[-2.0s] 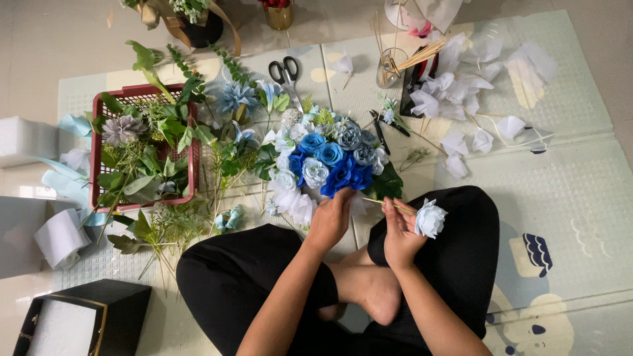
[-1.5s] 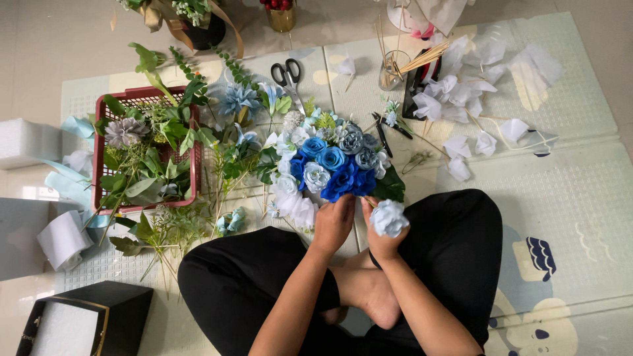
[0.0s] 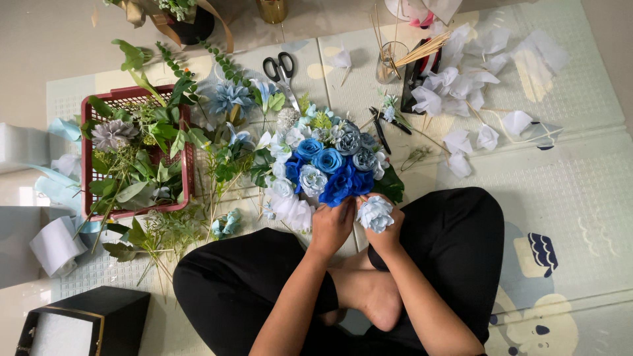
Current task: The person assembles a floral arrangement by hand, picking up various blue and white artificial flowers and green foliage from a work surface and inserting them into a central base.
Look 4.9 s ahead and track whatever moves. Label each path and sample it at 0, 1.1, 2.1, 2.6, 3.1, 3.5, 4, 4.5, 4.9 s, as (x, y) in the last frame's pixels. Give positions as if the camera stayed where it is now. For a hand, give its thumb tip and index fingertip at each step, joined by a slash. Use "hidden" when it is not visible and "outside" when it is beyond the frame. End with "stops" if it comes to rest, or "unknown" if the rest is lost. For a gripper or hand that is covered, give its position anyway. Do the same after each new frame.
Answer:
pale blue rose: (375, 214) (357, 209) (356, 203) (355, 198) (353, 200) (355, 202) (365, 201) stops
left hand: (352, 203)/(351, 200) (336, 215)/(340, 212) (337, 213)/(340, 217) (336, 212)/(337, 216) (340, 205)/(339, 209) (342, 205)/(343, 208) (351, 198)/(351, 202) (350, 201)/(353, 201) (358, 195)/(356, 199)
right hand: (358, 197)/(363, 198) (356, 200)/(356, 212) (350, 195)/(353, 197) (345, 194)/(347, 191) (353, 203)/(354, 196) (385, 223)/(383, 207) (403, 191)/(415, 174) (396, 185)/(410, 170) (376, 185)/(381, 167)

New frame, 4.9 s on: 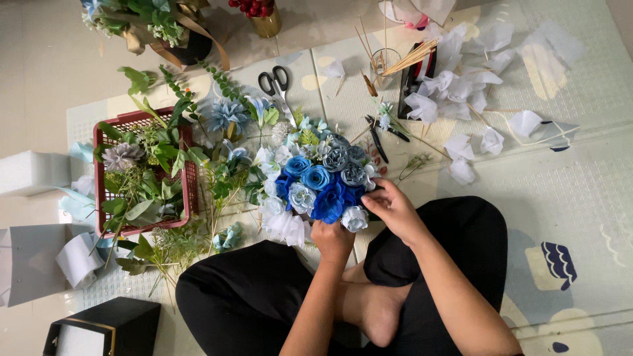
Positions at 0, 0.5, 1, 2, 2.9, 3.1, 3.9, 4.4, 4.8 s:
left hand: (345, 211)/(343, 215) (344, 221)/(343, 216) (341, 224)/(338, 218) (338, 223)/(343, 216) (349, 222)/(346, 223) (349, 222)/(346, 221) (351, 228)/(344, 224) (343, 233)/(341, 227) (317, 239)/(315, 228)
right hand: (363, 200)/(370, 181) (362, 198)/(375, 181) (360, 194)/(372, 174) (378, 208)/(373, 192) (367, 210)/(366, 206) (369, 211)/(368, 203) (368, 212)/(367, 205) (376, 211)/(373, 205) (417, 180)/(419, 174)

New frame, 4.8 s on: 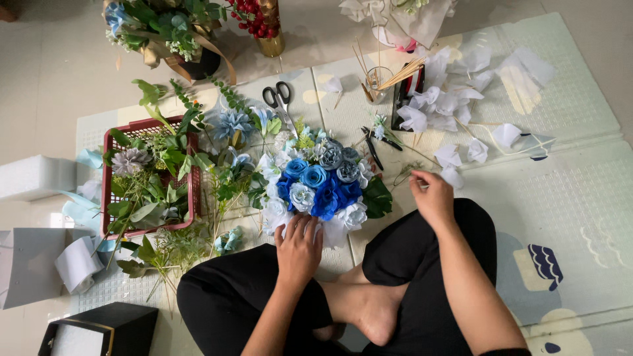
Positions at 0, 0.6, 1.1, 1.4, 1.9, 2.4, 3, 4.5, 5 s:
blue and white flower arrangement: (316, 182) (315, 181) (308, 183) (308, 192) (307, 197) (299, 200) (291, 200) (285, 200) (285, 200)
pale blue rose: (351, 216) (353, 214) (356, 203) (357, 205) (356, 206) (349, 207) (346, 206) (346, 206) hidden
pale blue flower sprig with frosted leaves: (380, 129) (380, 129) (379, 127) (381, 125) (429, 155) (407, 233) (309, 255) (271, 238) (292, 219)
left hand: (319, 229)/(317, 218) (320, 227)/(320, 221) (328, 229)/(328, 225) (331, 235)/(330, 229) (330, 236)/(327, 225) (316, 237)/(312, 219) (293, 240)/(298, 229) (290, 236)/(287, 244) (300, 236)/(299, 231)
right hand: (411, 179)/(412, 173) (415, 158)/(417, 152) (414, 157)/(415, 159) (416, 156)/(418, 155) (414, 178)/(414, 177) (380, 239)/(380, 232) (310, 238)/(312, 236) (311, 231)/(308, 230) (304, 232)/(304, 232)

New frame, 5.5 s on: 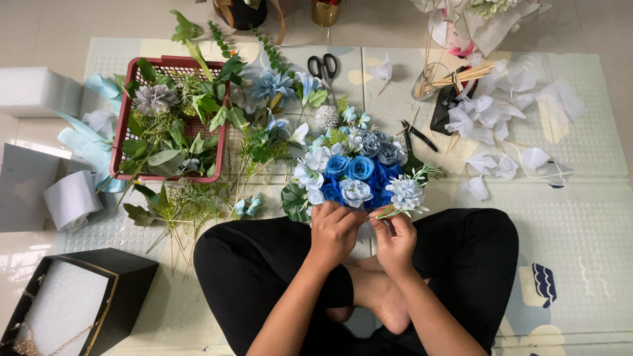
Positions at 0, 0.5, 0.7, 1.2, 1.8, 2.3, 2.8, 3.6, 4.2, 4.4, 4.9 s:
pale blue flower sprig with frosted leaves: (405, 193) (404, 194) (403, 197) (400, 196) (391, 187) (389, 179) (391, 199) (393, 213) (404, 236) (401, 233) (390, 238)
left hand: (362, 214)/(364, 219) (355, 210)/(361, 220) (355, 208)/(360, 219) (353, 210)/(356, 219) (355, 210)/(360, 214) (354, 211)/(357, 213) (347, 210)/(353, 215) (358, 212)/(357, 207) (338, 205)/(339, 189) (336, 205)/(339, 187) (340, 209)/(346, 190)
right hand: (372, 215)/(371, 216) (370, 213)/(371, 217) (369, 213)/(370, 216) (369, 215)/(371, 216) (370, 210)/(370, 207) (358, 211)/(362, 209) (363, 211)/(363, 213) (362, 216)/(362, 211) stops

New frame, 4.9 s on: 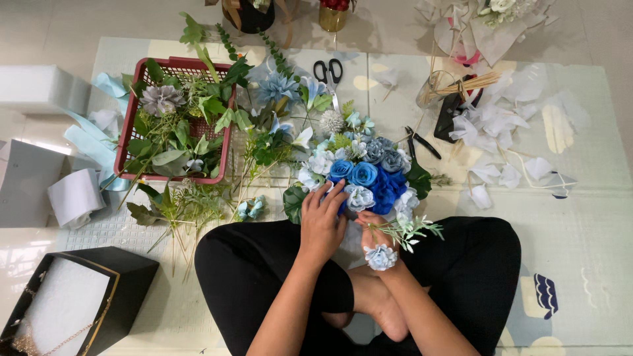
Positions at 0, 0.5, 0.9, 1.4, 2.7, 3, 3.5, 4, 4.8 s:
pale blue flower sprig with frosted leaves: (392, 244) (375, 240) (366, 239) (355, 220) (342, 211) (345, 212) (350, 214) (351, 217) (348, 223)
left hand: (342, 214)/(349, 195) (342, 214)/(349, 194) (341, 214)/(350, 194) (351, 221)/(349, 218) (334, 210)/(337, 218) (345, 217)/(343, 203) (330, 232)/(332, 216) (338, 215)/(343, 206) (352, 233)/(350, 220)
right hand: (366, 222)/(362, 219) (356, 220)/(350, 215) (355, 217)/(353, 218) (349, 215)/(350, 226) (349, 219)/(348, 217) (351, 219)/(353, 221) stops

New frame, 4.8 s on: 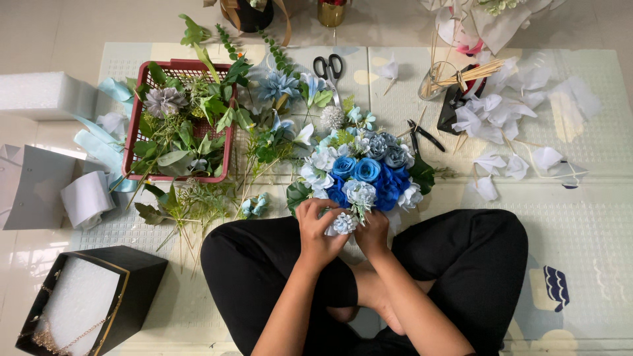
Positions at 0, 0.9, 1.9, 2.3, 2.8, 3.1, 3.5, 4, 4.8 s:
blue and white flower arrangement: (362, 177) (360, 177) (360, 176) (360, 176) (358, 180) (361, 181) (368, 186) (380, 201) (379, 201)
pale blue rose: (410, 196) (410, 196) (410, 196) (410, 196) (407, 197) (412, 195) (417, 203) (431, 219) (430, 218)
pale blue flower sprig with frosted leaves: (349, 217) (346, 217) (346, 211) (336, 214) (340, 213) (347, 216) (356, 226) (368, 242) (366, 241)
left hand: (352, 226)/(349, 213) (356, 240)/(336, 212) (326, 221)/(328, 207) (330, 214)/(325, 204) (284, 210)/(276, 193) (274, 203)/(267, 189) (254, 187)/(245, 178) (263, 175)/(266, 171) (262, 158)/(261, 155)
right hand: (349, 213)/(356, 218) (356, 218)/(359, 218) (348, 214)/(350, 211) (345, 216)/(345, 211) (343, 240)/(359, 220) (365, 233)/(364, 221) (371, 240)/(370, 227) (383, 255)/(382, 238) (381, 253)/(380, 238)

